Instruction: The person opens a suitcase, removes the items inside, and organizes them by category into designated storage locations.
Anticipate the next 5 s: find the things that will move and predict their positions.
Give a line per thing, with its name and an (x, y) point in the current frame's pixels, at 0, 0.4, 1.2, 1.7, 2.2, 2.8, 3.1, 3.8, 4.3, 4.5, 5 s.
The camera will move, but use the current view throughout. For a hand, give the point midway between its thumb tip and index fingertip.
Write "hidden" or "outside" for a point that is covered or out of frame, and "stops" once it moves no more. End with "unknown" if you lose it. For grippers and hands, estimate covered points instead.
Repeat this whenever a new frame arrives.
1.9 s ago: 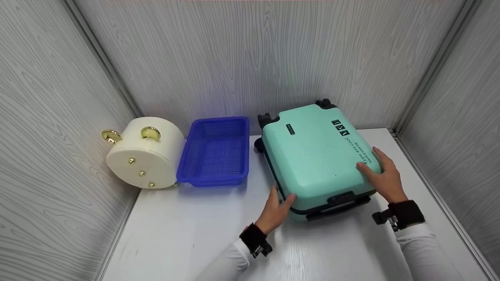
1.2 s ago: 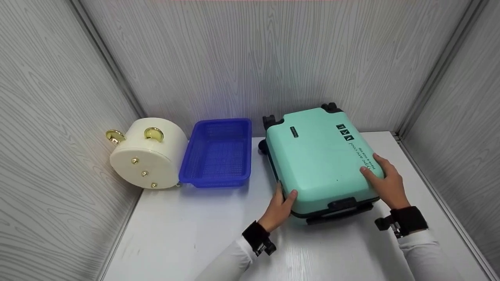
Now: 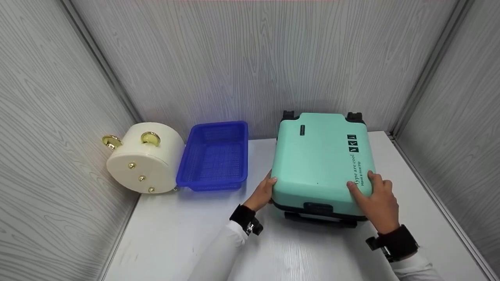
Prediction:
mint green suitcase: (323, 166) (321, 165) (321, 165) (318, 165) (312, 165) stops
left hand: (272, 167) (269, 163) (308, 218) (301, 216) (290, 210) stops
right hand: (356, 174) (352, 176) (359, 177) (344, 186) (329, 186) (351, 200) (347, 199) (346, 202) (343, 218) (336, 223) (308, 218)

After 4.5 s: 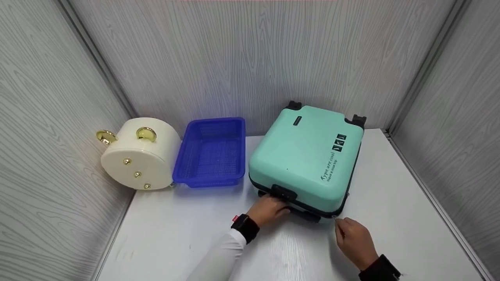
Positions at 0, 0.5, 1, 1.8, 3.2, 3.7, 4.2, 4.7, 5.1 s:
mint green suitcase: (307, 161) (307, 161) (313, 159) (328, 157) stops
left hand: (286, 205) (285, 205) (299, 206) (286, 179) (297, 174) (305, 174) (302, 176) (313, 181) (304, 171)
right hand: (333, 220) (305, 214) (313, 208) (338, 207) (363, 196) (363, 201) (339, 212) (340, 217) (344, 216)

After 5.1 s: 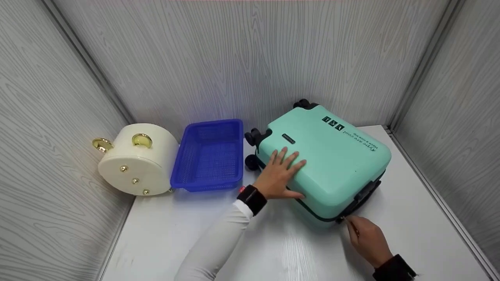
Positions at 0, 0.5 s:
left hand: (300, 174) (290, 163)

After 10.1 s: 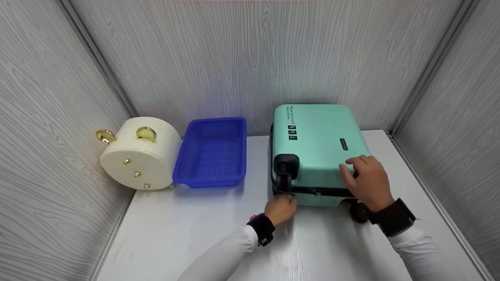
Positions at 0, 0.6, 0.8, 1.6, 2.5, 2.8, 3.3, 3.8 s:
left hand: (290, 200) (315, 199) (312, 199) (273, 197) (263, 176) (263, 172) (271, 143) (282, 139)
right hand: (340, 161) (348, 161) (352, 161) (354, 160) (353, 161) (350, 160) (367, 147) (359, 147)

